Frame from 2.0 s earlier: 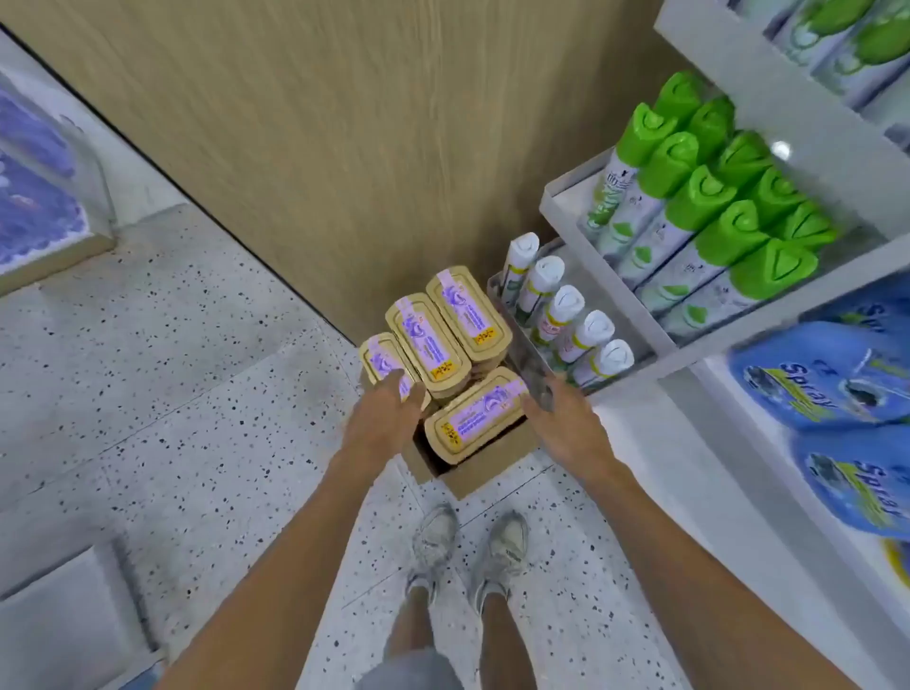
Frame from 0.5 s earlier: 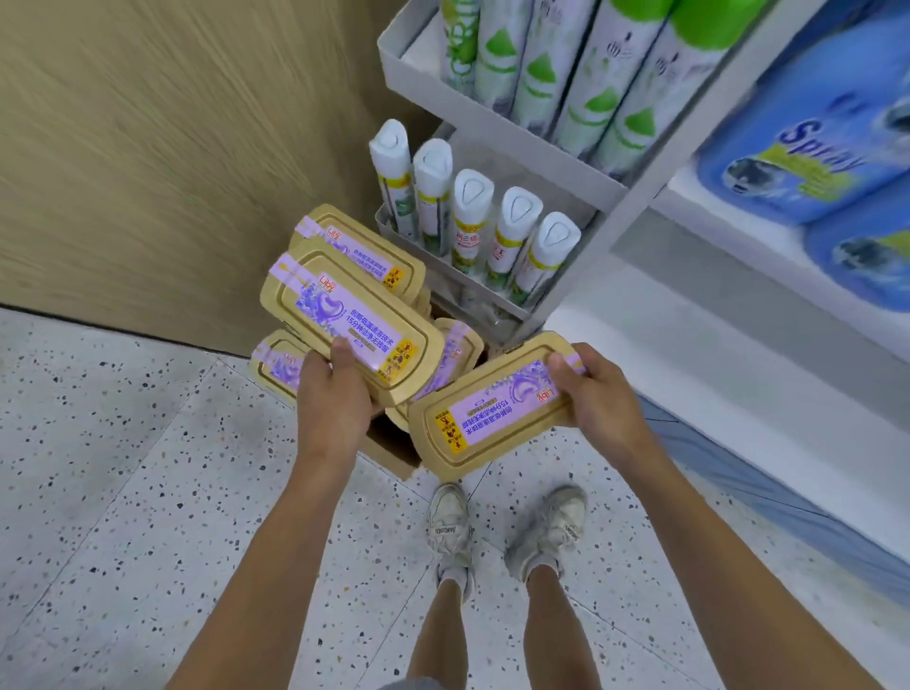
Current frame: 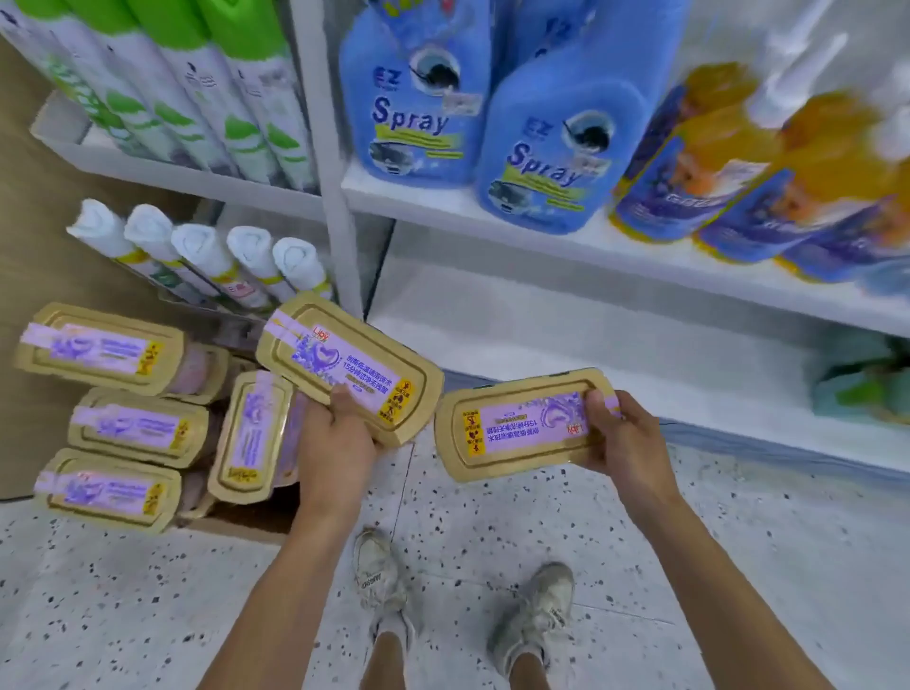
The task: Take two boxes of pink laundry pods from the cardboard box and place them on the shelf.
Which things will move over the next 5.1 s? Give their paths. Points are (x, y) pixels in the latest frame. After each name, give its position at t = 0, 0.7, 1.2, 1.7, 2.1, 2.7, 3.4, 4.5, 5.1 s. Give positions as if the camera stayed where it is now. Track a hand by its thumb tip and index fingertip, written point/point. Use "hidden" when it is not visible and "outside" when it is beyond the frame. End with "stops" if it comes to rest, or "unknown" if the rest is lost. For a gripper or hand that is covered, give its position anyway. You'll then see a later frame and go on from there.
pink laundry pod box with gold lid: (350, 368) (620, 356) (629, 350) (612, 350) (614, 360) (634, 382) (654, 402) (654, 402) (611, 350)
pink laundry pod box with gold lid: (526, 424) (783, 399) (753, 380) (752, 385) (747, 394) (751, 410) (765, 444) (772, 430) (774, 433)
left hand: (334, 371)/(352, 383) (610, 375)/(612, 370) (631, 368)/(617, 367) (583, 378)/(576, 343) (593, 377)/(587, 344) (598, 385)/(599, 374) (737, 465)/(739, 427) (695, 425)/(700, 425) (598, 372)/(594, 344)
right hand: (589, 393)/(581, 411) (840, 398)/(819, 406) (802, 380)/(782, 390) (790, 381)/(781, 380) (758, 409)/(768, 381) (743, 414)/(755, 383) (697, 457)/(748, 441) (753, 429)/(771, 399) (756, 435)/(772, 402)

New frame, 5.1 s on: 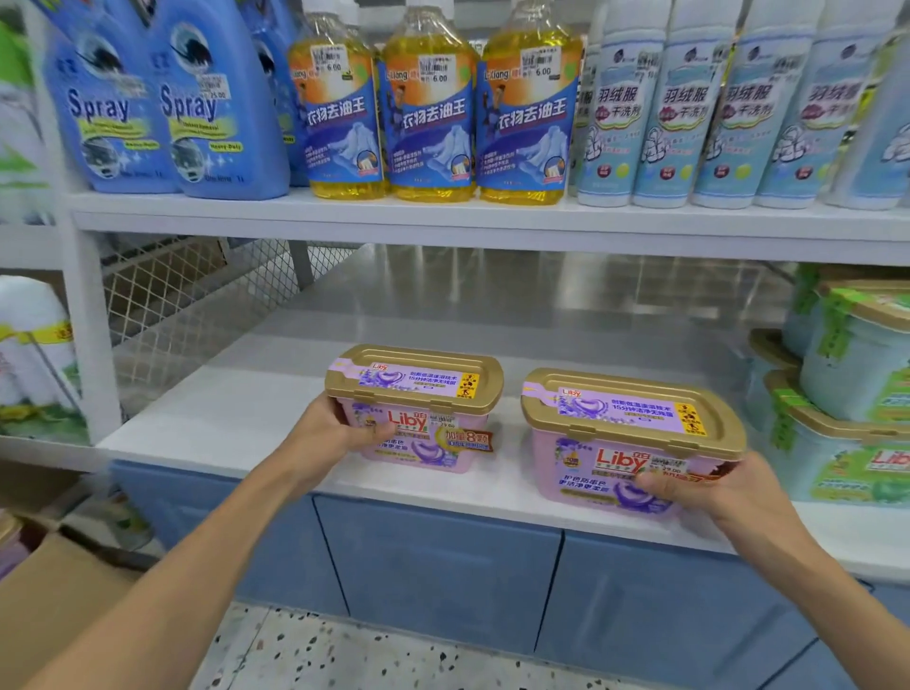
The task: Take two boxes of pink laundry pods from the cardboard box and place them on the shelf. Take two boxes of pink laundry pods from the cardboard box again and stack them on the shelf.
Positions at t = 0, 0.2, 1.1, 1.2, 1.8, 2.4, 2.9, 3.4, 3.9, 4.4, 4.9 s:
pink laundry pod box with gold lid: (415, 407) (430, 411) (566, 469) (572, 467) (640, 435) (633, 391) (634, 385) (641, 391) stops
pink laundry pod box with gold lid: (630, 440) (678, 402) (614, 361) (623, 358) (689, 336) (673, 309) (675, 305) (666, 312) stops
left hand: (394, 431)/(390, 398) (406, 435)/(401, 398) (546, 478)/(526, 432) (554, 475)/(535, 425) (631, 439)/(609, 389) (630, 396)/(606, 352) (627, 387)/(605, 350) (612, 405)/(575, 372) (374, 472)/(344, 439) outside outside
right hand: (643, 488)/(649, 436) (686, 458)/(696, 394) (632, 397)/(651, 350) (639, 401)/(662, 356) (684, 437)/(704, 408) (675, 389)/(695, 369) (675, 381)/(695, 361) (670, 414)/(692, 396) (459, 456)/(477, 422) (86, 526)/(143, 494) outside

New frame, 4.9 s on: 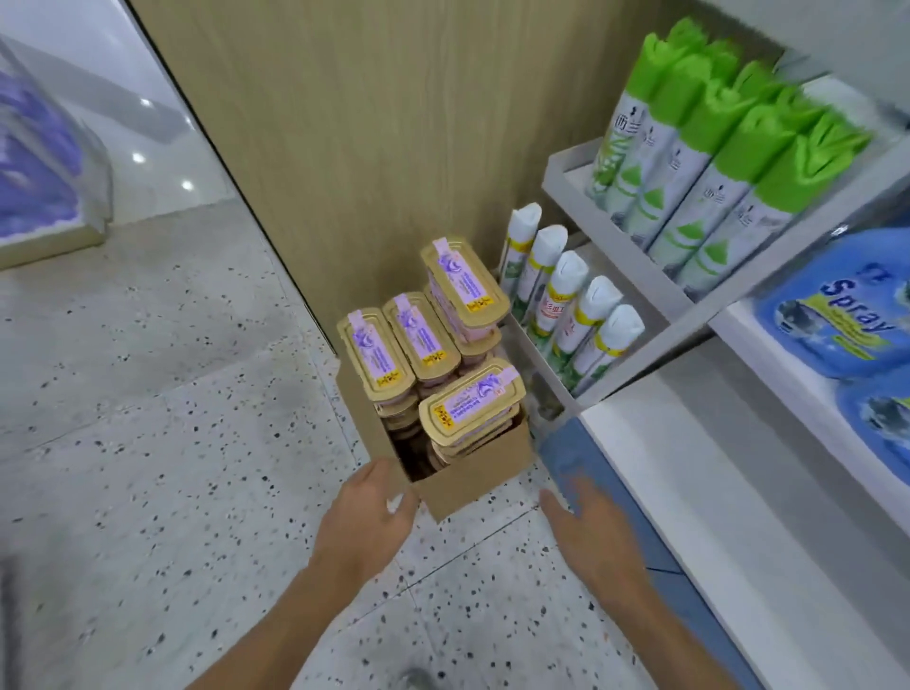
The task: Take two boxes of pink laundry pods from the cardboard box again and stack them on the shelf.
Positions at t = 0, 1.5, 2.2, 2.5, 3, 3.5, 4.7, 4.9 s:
pink laundry pod box with gold lid: (464, 289) (466, 285) (446, 238) (431, 250) (484, 293) (714, 483) (859, 653) (846, 645)
pink laundry pod box with gold lid: (472, 405) (470, 410) (467, 417) (495, 397) (594, 427) outside outside outside
left hand: (414, 483)/(399, 472) (463, 235)/(443, 254) (414, 206)/(407, 220) (394, 220)/(389, 239) (453, 258)/(444, 271) (685, 430)/(673, 442) (845, 598)/(828, 595) (842, 588)/(818, 583)
right hand: (545, 485)/(568, 470) (507, 350)/(516, 352) (497, 356)/(501, 379) (535, 351)/(529, 364) (656, 423)/(638, 425) outside outside outside

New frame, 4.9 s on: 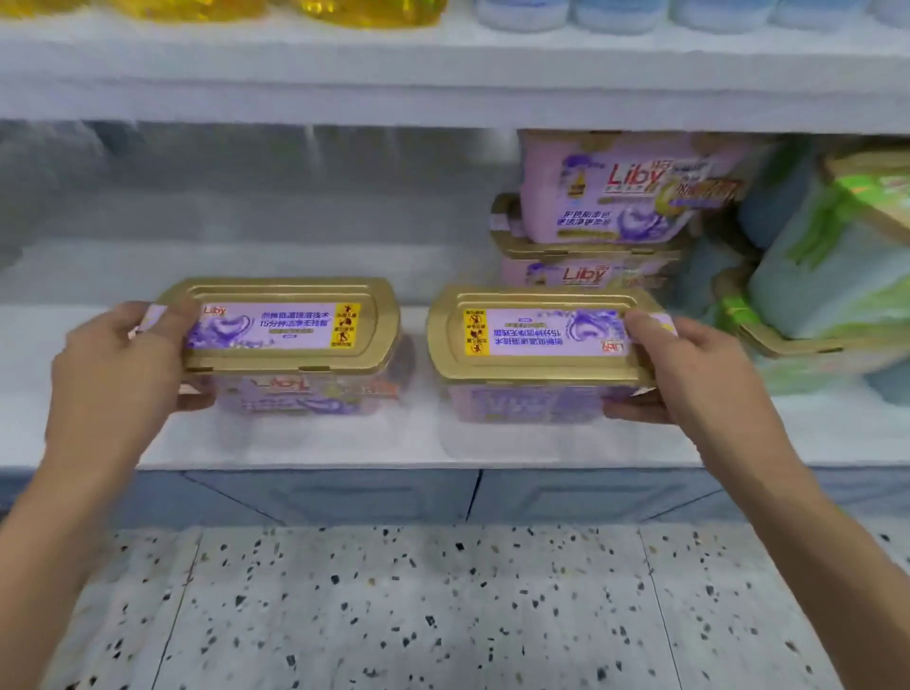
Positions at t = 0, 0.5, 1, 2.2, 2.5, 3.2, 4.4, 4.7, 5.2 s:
pink laundry pod box with gold lid: (284, 343) (295, 378) (306, 402) (306, 402) (306, 402) (333, 358) (530, 417) (564, 415) (589, 357)
pink laundry pod box with gold lid: (547, 350) (546, 348) (550, 368) (535, 368) (548, 369) (587, 368) (545, 280) (565, 267) (603, 227)
left hand: (188, 293)/(194, 317) (162, 331)/(231, 336) (604, 471)/(545, 421) (504, 438)/(483, 396) (319, 459)/(287, 473) (228, 333)/(246, 322) (511, 412)/(459, 362) (541, 405)/(492, 362) (577, 356)/(548, 299)
right hand: (627, 310)/(612, 334) (646, 313)/(597, 311) (571, 430)/(601, 353) (576, 433)/(582, 361) (583, 438)/(582, 363) (623, 450)/(629, 367) (614, 364)/(636, 287) (613, 421)/(660, 354) (638, 358)/(653, 312)

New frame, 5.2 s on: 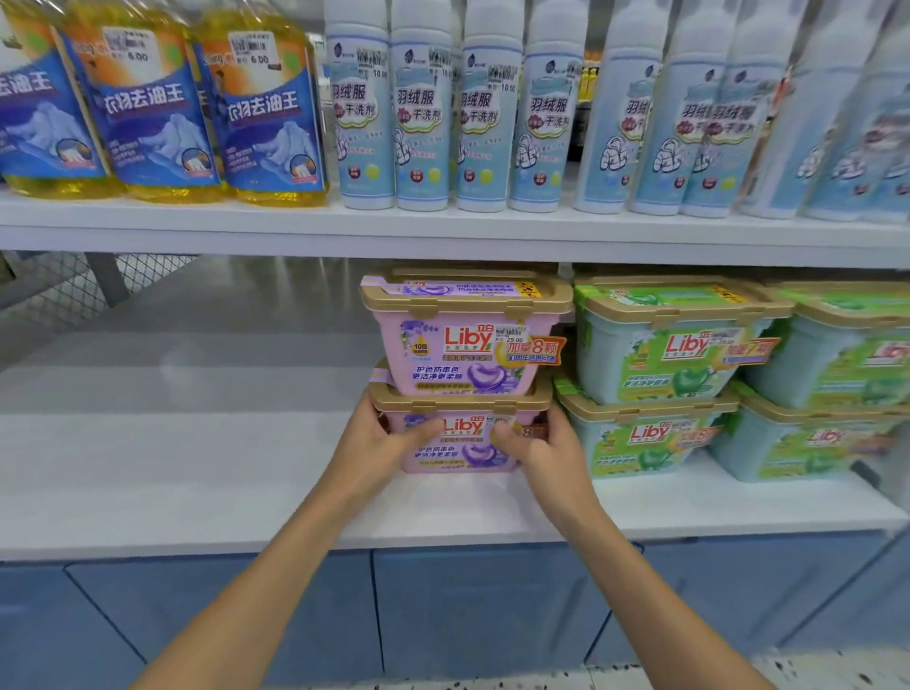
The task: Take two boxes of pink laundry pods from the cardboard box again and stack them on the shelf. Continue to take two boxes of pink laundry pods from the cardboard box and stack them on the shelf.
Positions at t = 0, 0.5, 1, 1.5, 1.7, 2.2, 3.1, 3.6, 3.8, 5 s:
pink laundry pod box with gold lid: (461, 432) (462, 430) (460, 418) (458, 394) (460, 390) (462, 389) stops
pink laundry pod box with gold lid: (466, 334) (469, 334) (468, 323) (466, 311) (468, 308) (471, 308) (452, 315) stops
left hand: (444, 426)/(422, 383) (448, 432)/(438, 390) (449, 422)/(441, 383) (450, 398)/(439, 360) (454, 393)/(439, 358) (451, 391)/(434, 358) (311, 420)/(266, 387) unknown
right hand: (498, 430)/(506, 393) (492, 434)/(480, 409) (479, 418)/(477, 400) (474, 390)/(471, 367) (476, 387)/(475, 362) (477, 388)/(495, 360) (488, 413)/(533, 380) outside/(17, 390) unknown

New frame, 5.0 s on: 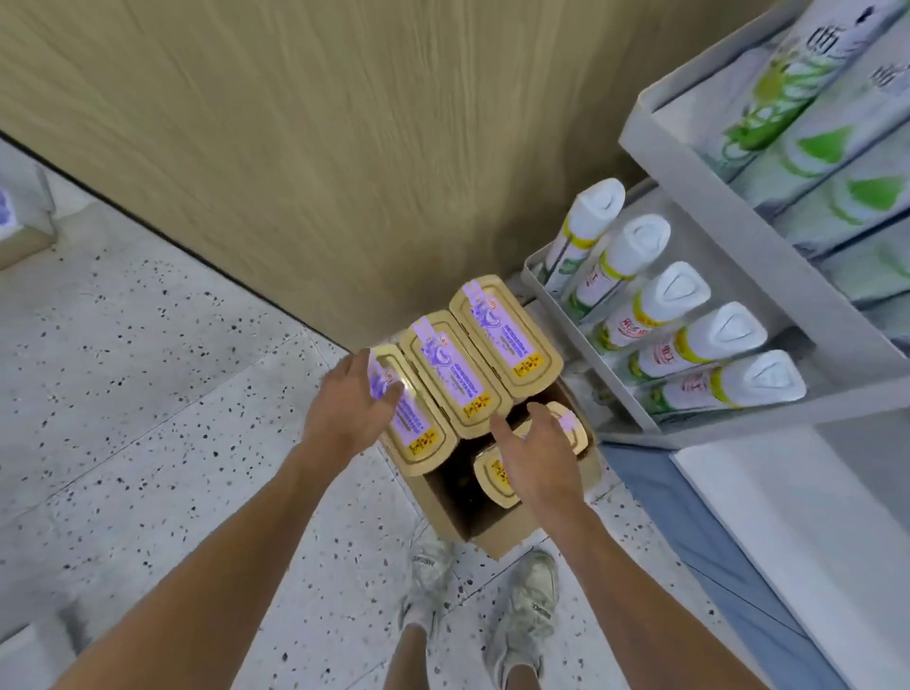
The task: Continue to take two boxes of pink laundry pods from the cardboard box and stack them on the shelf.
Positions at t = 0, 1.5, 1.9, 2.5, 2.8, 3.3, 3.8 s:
pink laundry pod box with gold lid: (405, 410) (570, 584) outside outside outside outside outside
pink laundry pod box with gold lid: (454, 373) (751, 668) outside outside outside outside outside
left hand: (402, 379)/(379, 365) (586, 535)/(577, 534) outside outside outside outside outside
right hand: (498, 411)/(530, 399) outside outside outside outside outside outside

